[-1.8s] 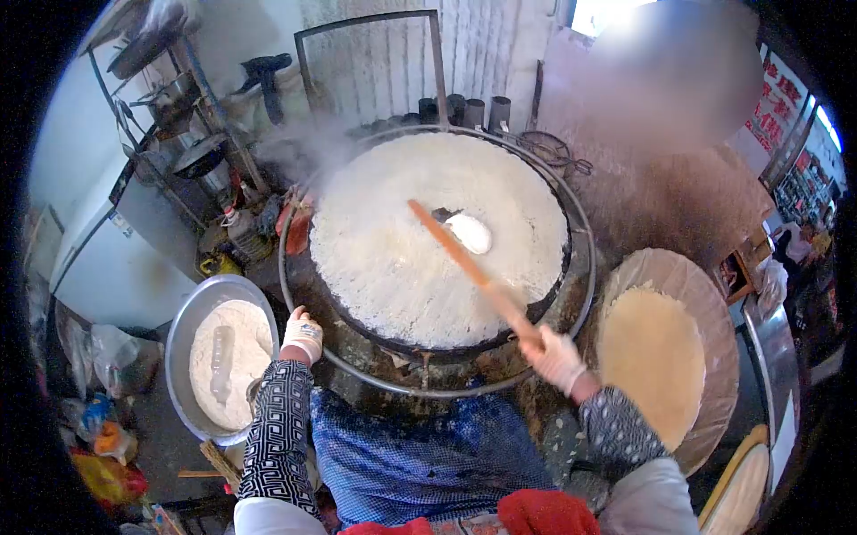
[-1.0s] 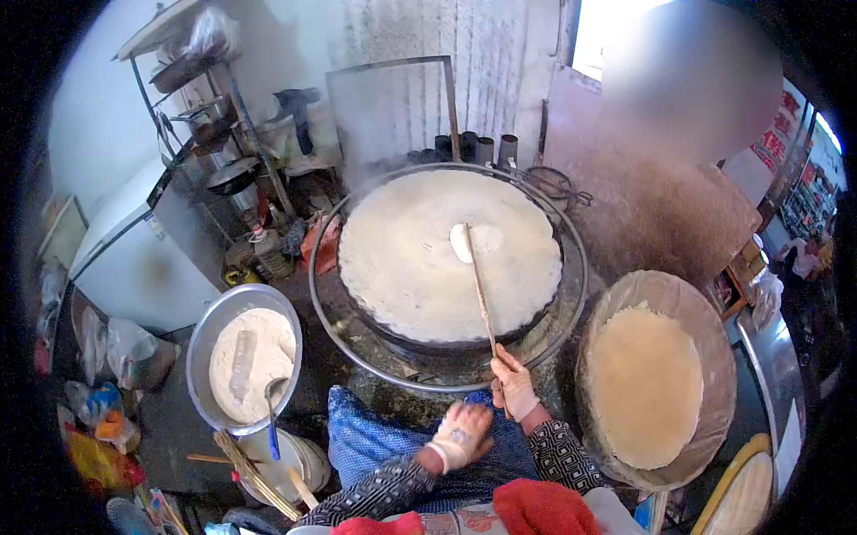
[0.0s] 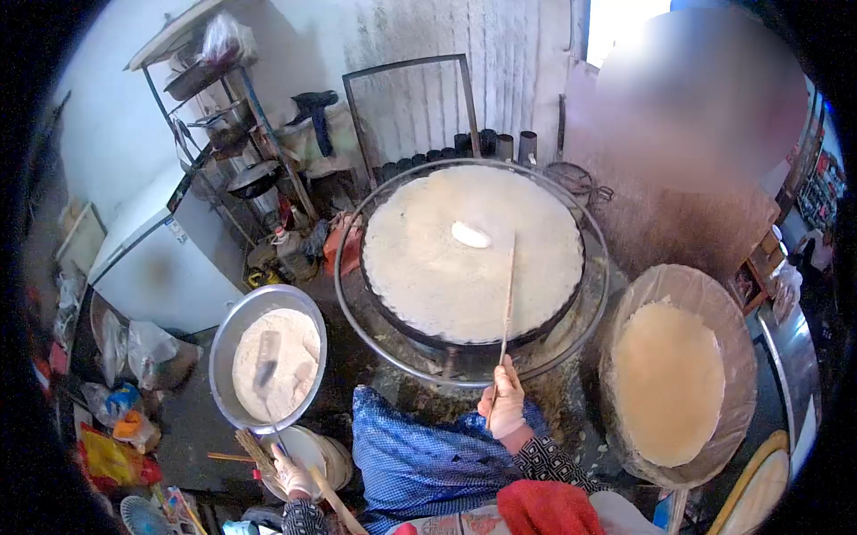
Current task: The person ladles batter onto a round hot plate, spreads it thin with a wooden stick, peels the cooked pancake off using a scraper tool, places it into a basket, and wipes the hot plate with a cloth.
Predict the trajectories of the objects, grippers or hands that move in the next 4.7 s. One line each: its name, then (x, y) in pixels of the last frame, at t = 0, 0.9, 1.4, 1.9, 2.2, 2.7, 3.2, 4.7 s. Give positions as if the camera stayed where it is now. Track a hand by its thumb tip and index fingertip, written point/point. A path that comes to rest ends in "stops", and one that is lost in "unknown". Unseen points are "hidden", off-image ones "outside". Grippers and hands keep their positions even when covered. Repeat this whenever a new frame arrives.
short wooden spreader stick: (506, 321) (488, 346) (529, 305) (513, 312) (439, 336) (427, 352) (551, 304) (496, 306)
metal ladle with blue handle: (270, 412) (446, 264) (393, 285) (293, 396) stops
left hand: (293, 456)/(270, 441) (448, 325)/(436, 295) (407, 324)/(407, 323) (306, 422)/(305, 425) (298, 428)/(277, 422) (280, 528)/outside (278, 526)/(248, 527) (490, 470)/(483, 467)
right hand: (498, 369)/(503, 355) (490, 396)/(487, 382) (538, 381)/(538, 365) (569, 368)/(569, 344) (493, 388)/(494, 369) (474, 418)/(473, 398) (557, 365)/(560, 346) (520, 391)/(523, 368)

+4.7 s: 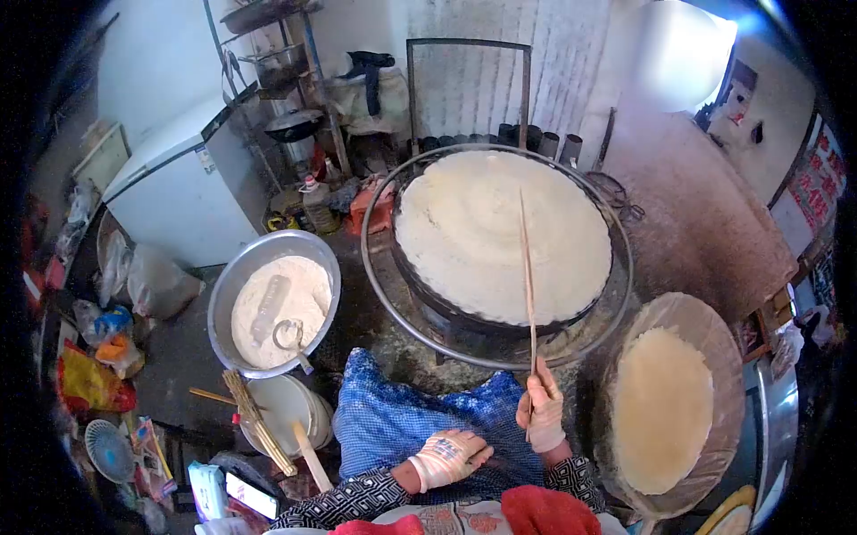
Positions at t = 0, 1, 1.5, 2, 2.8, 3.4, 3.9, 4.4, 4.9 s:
short wooden spreader stick: (529, 288) (475, 276) (549, 277) (485, 313) (592, 239) (492, 317) (596, 255) (495, 333) (311, 428)
left hand: (488, 455)/(481, 451) (404, 351)/(412, 326) (473, 375)/(482, 354) (499, 384)/(495, 368) (401, 315)/(399, 312) (513, 384)/(516, 364) (420, 338)/(415, 335) (445, 353)/(442, 357) (488, 482)/(494, 471)
right hand: (537, 378)/(541, 356) (493, 363)/(503, 338) (552, 344)/(558, 319) (509, 394)/(514, 375) (603, 290)/(606, 275) (536, 390)/(535, 371) (611, 315)/(615, 299) (521, 395)/(524, 374) (314, 451)/(316, 434)

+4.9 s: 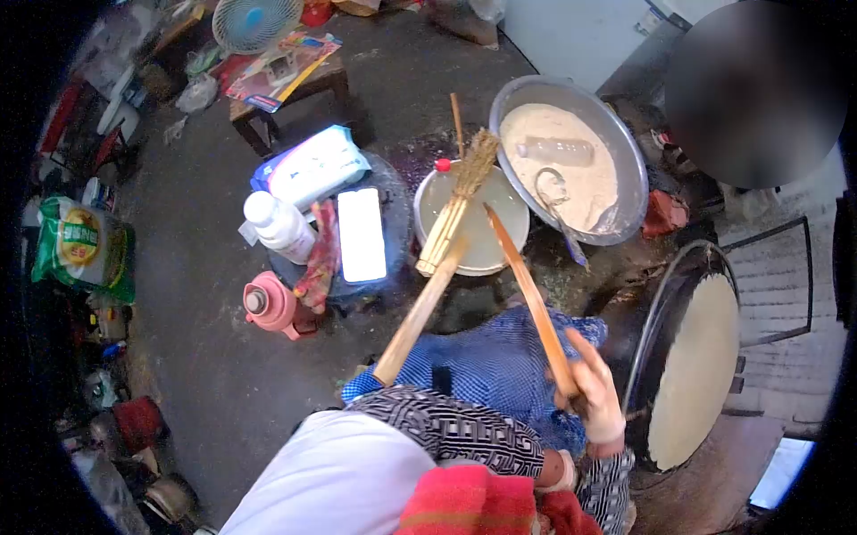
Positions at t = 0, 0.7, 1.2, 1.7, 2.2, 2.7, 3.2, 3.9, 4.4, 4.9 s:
short wooden spreader stick: (534, 302) (622, 337) stops
long flat wooden stick: (419, 314) (452, 325) outside (680, 460) (646, 499) (635, 492) (628, 477) (643, 484) (667, 421) (649, 448)
left hand: (542, 492)/(549, 488) (542, 494)/(552, 490) (563, 524)/(578, 518) (637, 375)/(649, 367) (607, 524)/(631, 519) (631, 507)/(644, 510) (635, 474)/(663, 466) (646, 489)/(680, 480) (670, 413)/(693, 393) (642, 352)/(655, 342)
right hand: (573, 367)/(570, 341) (436, 332)/(435, 320) outside (574, 526)/(581, 512) (566, 533)/(576, 532) (533, 531)/(537, 526) (554, 519)/(560, 511) (553, 531)/(561, 527) (617, 482)/(619, 469) (586, 502)/(603, 500)

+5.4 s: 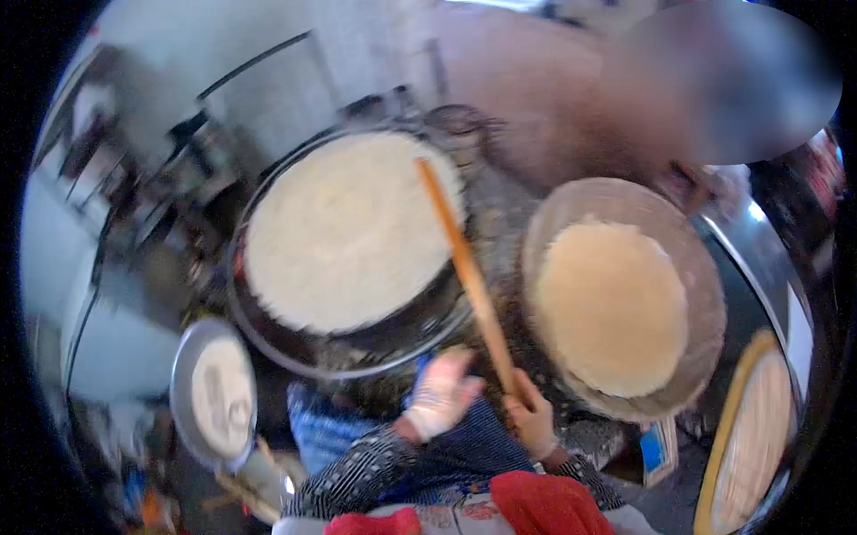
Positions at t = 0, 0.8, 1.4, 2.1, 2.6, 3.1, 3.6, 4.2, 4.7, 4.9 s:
long flat wooden stick: (473, 284) (388, 291) (332, 355) (370, 326) (370, 335) (370, 345) (418, 300) (439, 306) (337, 333) (384, 342)
left hand: (472, 386)/(463, 354) (389, 292)/(371, 251) (335, 357)/(302, 314) (368, 324)/(346, 282) unknown
right hand: (510, 401)/(517, 376) (438, 374)/(437, 356) (413, 427)/(411, 397) (434, 407)/(429, 386) unknown

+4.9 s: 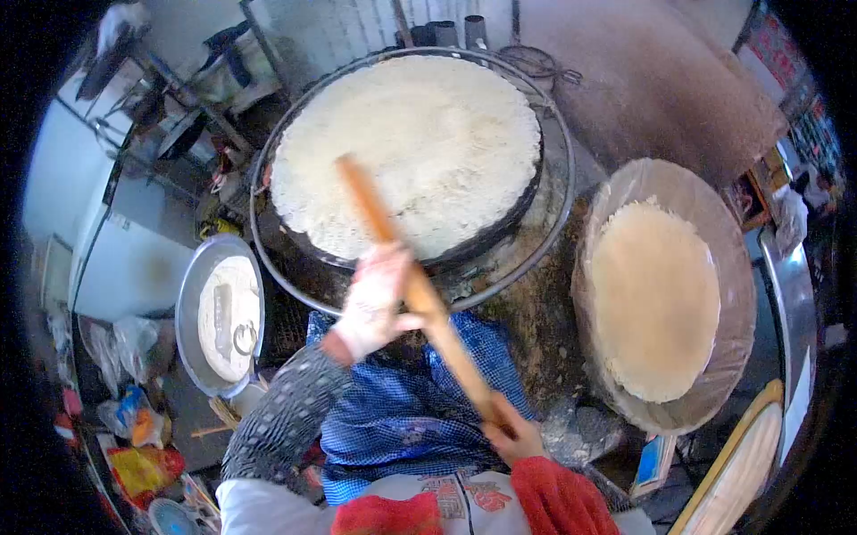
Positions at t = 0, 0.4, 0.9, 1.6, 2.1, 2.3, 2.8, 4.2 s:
long flat wooden stick: (422, 294) (442, 244) (353, 319) (392, 307) (368, 286) (424, 264) (506, 253) (347, 289)
round rotating hot plate with ring rail: (407, 163) (407, 163) (407, 163) (407, 163) (401, 163) (397, 164) (380, 158) (357, 183)
left hand: (430, 328)/(406, 252) (431, 240)/(420, 186) (336, 299)/(321, 263) (382, 319)/(357, 267) (356, 322)/(342, 308) (399, 329)/(382, 313) (483, 269)/(484, 203) (407, 332)/(395, 321)
right hand: (489, 425)/(495, 396) (464, 346)/(467, 322) (425, 406)/(422, 370) (457, 417)/(462, 383) (446, 399)/(451, 369) (470, 384)/(476, 359) (520, 400)/(536, 371) (440, 377)/(435, 342)

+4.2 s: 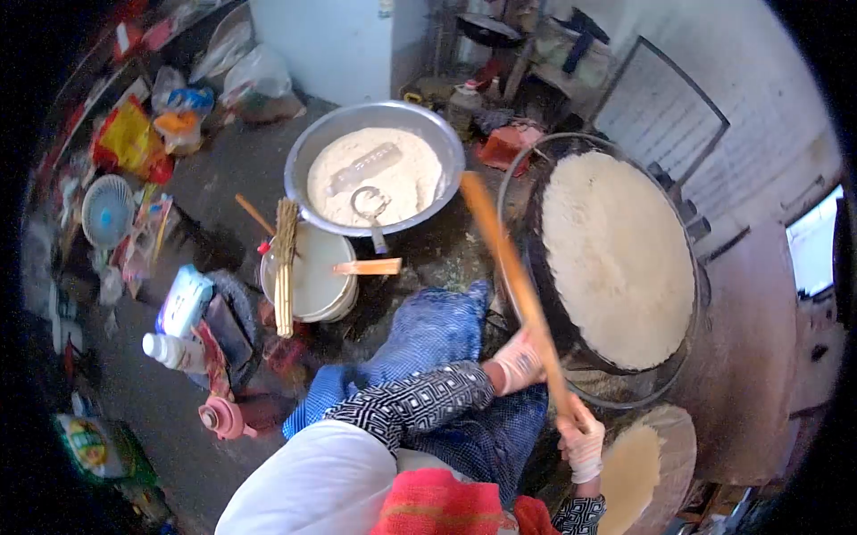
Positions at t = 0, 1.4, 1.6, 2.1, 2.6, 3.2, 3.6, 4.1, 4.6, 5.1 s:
long flat wooden stick: (526, 297) hidden hidden hidden hidden (322, 335) (322, 335) hidden hidden hidden
blue scraper: outside outside outside outside (570, 522) (600, 429) (599, 356) (597, 351) (593, 349) (590, 353)
left hand: (541, 370)/(542, 355) (449, 329)/(442, 314) (450, 382)/(440, 360) (488, 453)/(484, 438) (580, 498)/(561, 474) outside (490, 244)/(508, 235) (477, 234)/(470, 226) (520, 444)/(548, 418) (494, 330)/(506, 309)
right hand: (561, 423)/(573, 400) (517, 521)/(520, 517) outside outside (570, 530)/(567, 510) (587, 442)/(584, 431) (595, 371)/(600, 356) (595, 353)/(596, 352) stops

